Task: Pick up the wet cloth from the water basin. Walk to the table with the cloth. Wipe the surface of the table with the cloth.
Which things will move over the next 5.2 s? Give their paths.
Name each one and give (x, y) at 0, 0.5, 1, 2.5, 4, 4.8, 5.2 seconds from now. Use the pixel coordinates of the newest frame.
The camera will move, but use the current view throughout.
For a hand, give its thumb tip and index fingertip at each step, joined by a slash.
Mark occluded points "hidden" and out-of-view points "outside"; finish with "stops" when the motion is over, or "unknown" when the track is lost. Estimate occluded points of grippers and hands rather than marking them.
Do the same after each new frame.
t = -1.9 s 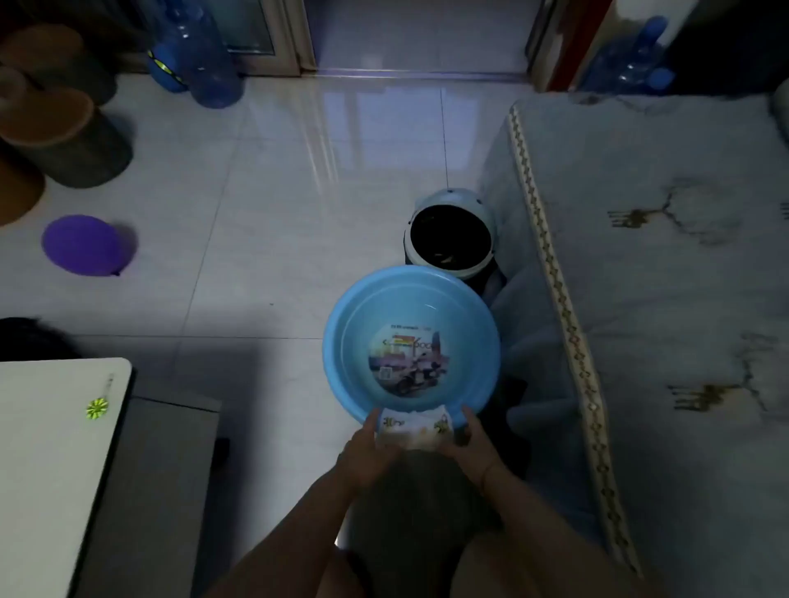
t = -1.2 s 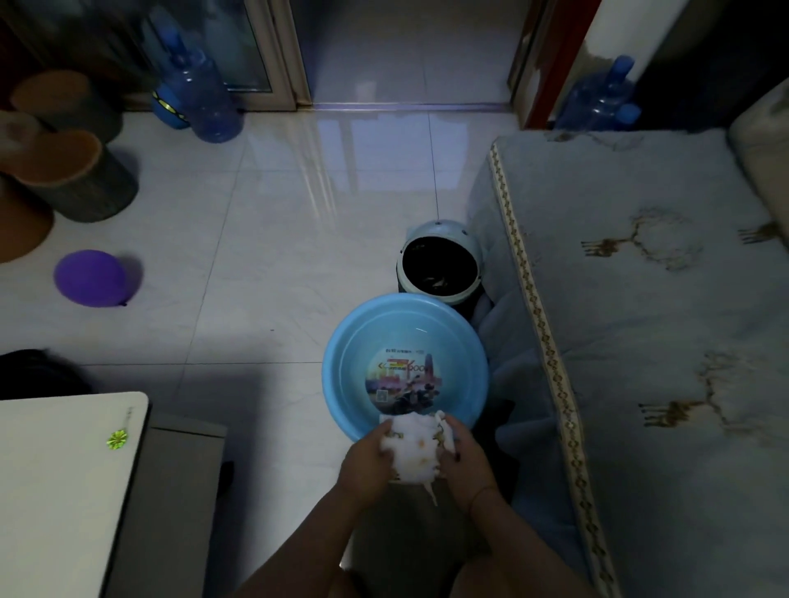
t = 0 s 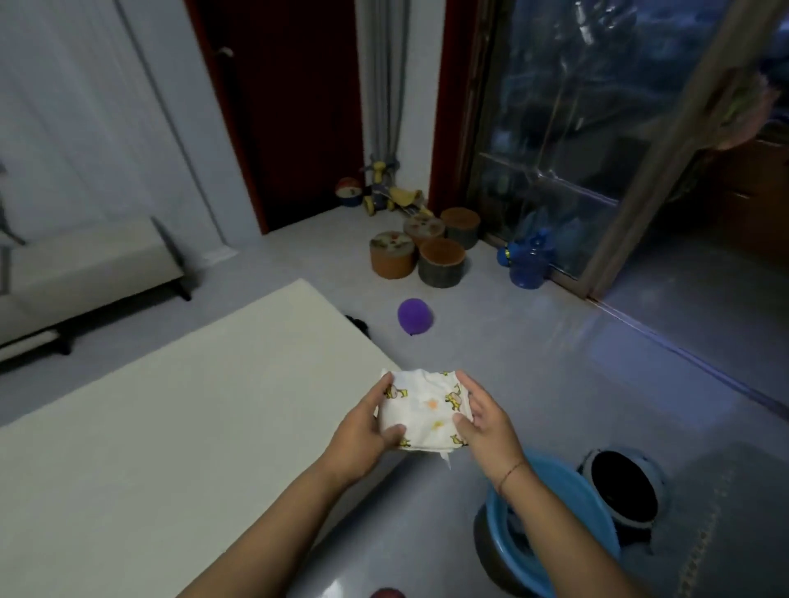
white cloth with yellow cartoon print: (425, 411) (143, 572) outside outside outside outside outside
left hand: (403, 429)/(391, 373) outside/(65, 559) outside outside outside outside outside
right hand: (454, 420)/(452, 373) (189, 550)/(166, 499) outside outside outside outside outside

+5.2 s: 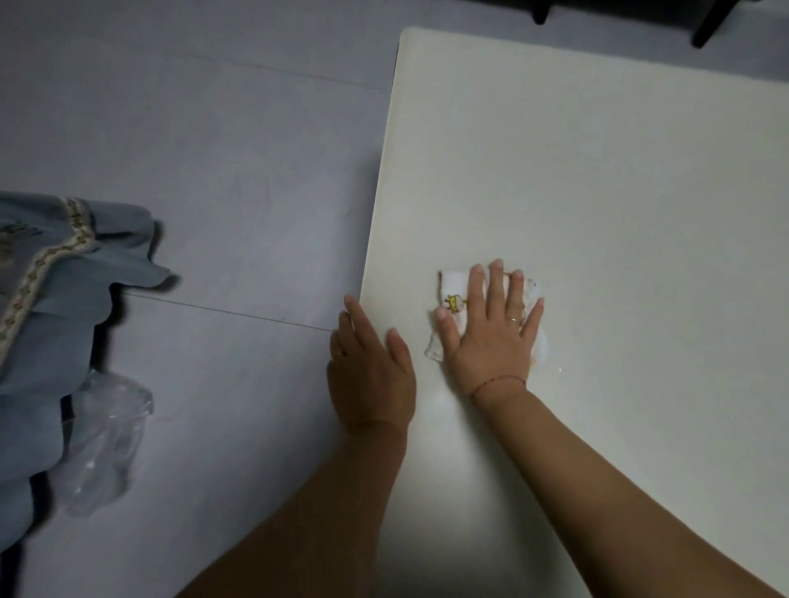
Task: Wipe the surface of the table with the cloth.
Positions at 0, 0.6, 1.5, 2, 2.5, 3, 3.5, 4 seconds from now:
white cloth with yellow cartoon print: (488, 318) (432, 269) (429, 258) (427, 224) (457, 152) (466, 99) (499, 66) (575, 86)
left hand: (389, 332)/(346, 302) (392, 335)/(364, 304) (396, 339)/(369, 313) (404, 295)/(380, 274) (432, 193)/(400, 160) (436, 196)/(400, 161) (434, 198)/(412, 162) (433, 199)/(411, 163)
right hand: (445, 305)/(480, 266) (400, 261)/(414, 222) (394, 255)/(410, 220) (391, 226)/(396, 192) (428, 157)/(428, 122) (442, 101)/(444, 67) (474, 57)/(488, 30) (551, 77)/(575, 58)

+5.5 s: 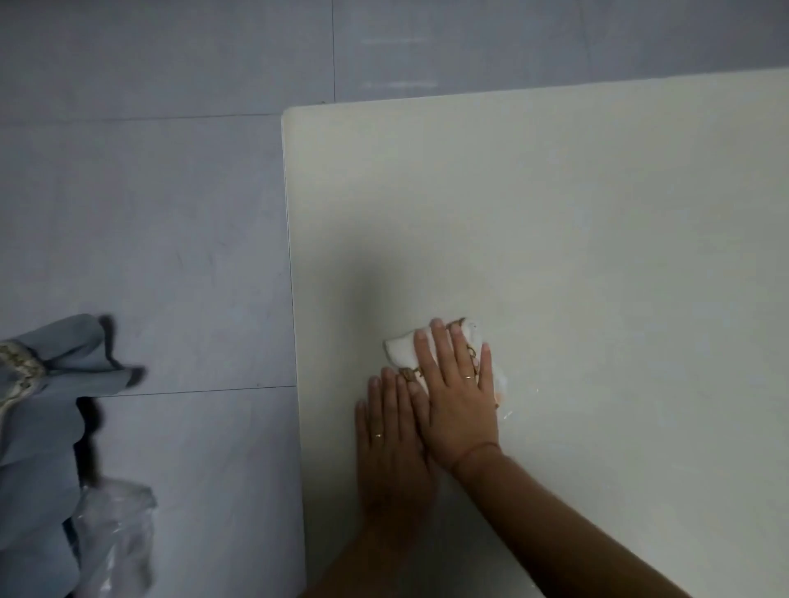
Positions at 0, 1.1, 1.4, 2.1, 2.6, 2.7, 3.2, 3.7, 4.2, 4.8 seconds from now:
white cloth with yellow cartoon print: (446, 370) (572, 489) (501, 555) outside outside outside outside outside (698, 534) (613, 528)
left hand: (425, 428)/(399, 382) (444, 571)/(421, 515) (444, 575)/(417, 518) (433, 585)/(412, 527) (437, 589)/(416, 529) (436, 587)/(415, 527) (522, 566)/(477, 507) (567, 564)/(543, 504) stops
right hand: (415, 376)/(425, 331) (545, 498)/(552, 442) (469, 573)/(474, 512) outside/(572, 549) outside/(593, 560) outside/(592, 558) outside/(626, 565) outside/(657, 553) (669, 533)/(664, 479) (585, 541)/(583, 486)

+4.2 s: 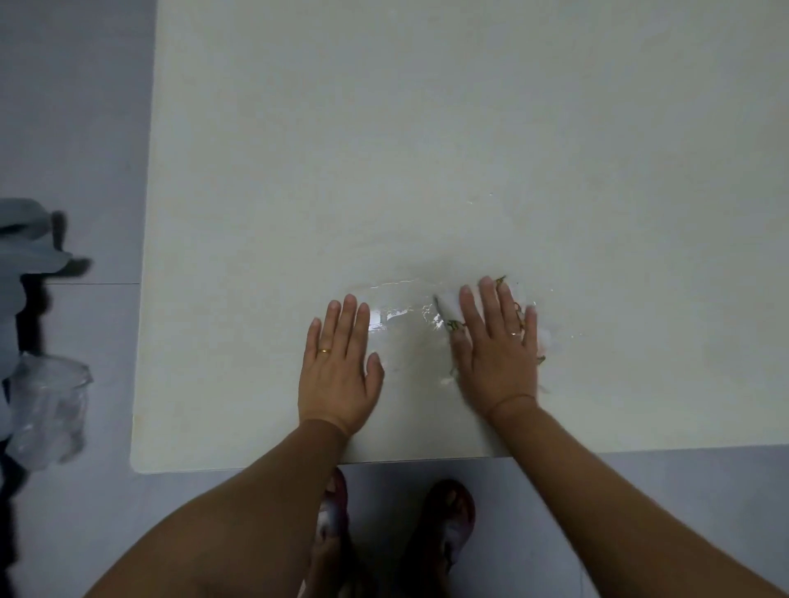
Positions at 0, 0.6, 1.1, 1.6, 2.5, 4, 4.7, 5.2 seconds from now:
white cloth with yellow cartoon print: (489, 330) (416, 324) (404, 288) (425, 277) (417, 228) (477, 90) (406, 87) (422, 53)
left hand: (371, 352)/(361, 305) (371, 355)/(360, 311) (372, 355)/(360, 307) (371, 357)/(362, 311) (372, 356)/(361, 308) (380, 198)/(356, 162) (378, 200)/(356, 166) (415, 123)/(389, 92)
right hand: (462, 327)/(470, 288) (388, 334)/(394, 290) (371, 298)/(375, 260) (399, 296)/(394, 260) (397, 249)/(385, 213) (448, 97)/(465, 64) (379, 108)/(375, 72) (397, 70)/(391, 38)

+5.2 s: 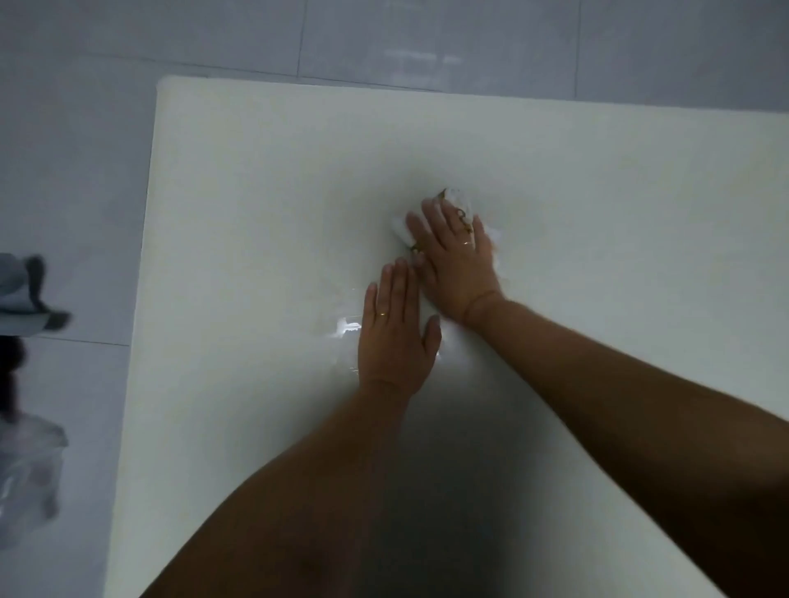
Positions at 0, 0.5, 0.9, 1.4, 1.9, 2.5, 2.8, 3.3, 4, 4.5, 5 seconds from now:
white cloth with yellow cartoon print: (448, 237) (443, 193) (449, 158) (488, 133) (555, 145) (530, 228) (651, 240) (630, 285) (556, 353) (572, 381) (560, 437)
left hand: (431, 316)/(406, 272) (430, 318)/(406, 273) (430, 317)/(408, 271) (430, 318)/(408, 272) (429, 320)/(406, 273) (427, 321)/(405, 271) (427, 319)/(404, 270) (496, 395)/(469, 351) (499, 395)/(469, 351) (492, 397)/(471, 352) (499, 509)/(482, 459)
right hand: (418, 253)/(414, 212) (421, 207)/(414, 170) (423, 163)/(430, 123) (459, 139)/(472, 100) (519, 143)/(546, 109) (498, 245)/(507, 203) (615, 240)/(643, 210) (594, 292)/(620, 259) (526, 362)/(534, 335) (537, 380)/(553, 341) (527, 443)/(532, 399)

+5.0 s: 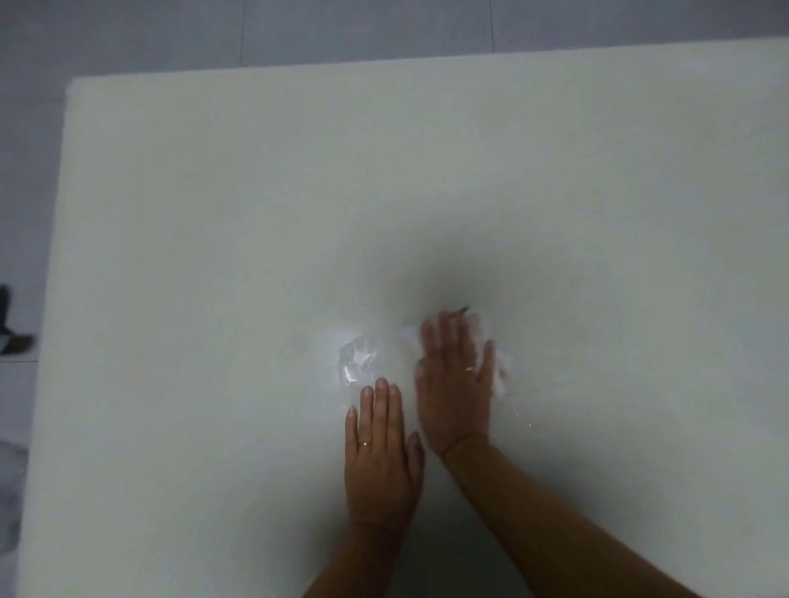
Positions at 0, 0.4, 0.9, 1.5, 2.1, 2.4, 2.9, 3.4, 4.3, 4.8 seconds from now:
white cloth with yellow cartoon print: (457, 354) (535, 367) (523, 405) (451, 498) (494, 538) (517, 555) (576, 566) (623, 564) (657, 466) (646, 431)
left hand: (408, 432)/(391, 389) (409, 437)/(389, 389) (407, 435)/(390, 391) (410, 543)/(391, 489) (409, 541)/(390, 485) (409, 540)/(390, 484) (413, 540)/(387, 486) (506, 505)/(479, 463) (524, 502)/(492, 453) (524, 502)/(490, 454)
right hand: (424, 362)/(431, 324) (498, 365)/(516, 326) (488, 402)/(508, 364) (426, 517)/(426, 464) (478, 554)/(466, 505) (480, 560)/(495, 507) (535, 561)/(557, 513) (583, 566)/(594, 512) (622, 467)/(633, 425) (606, 435)/(620, 394)

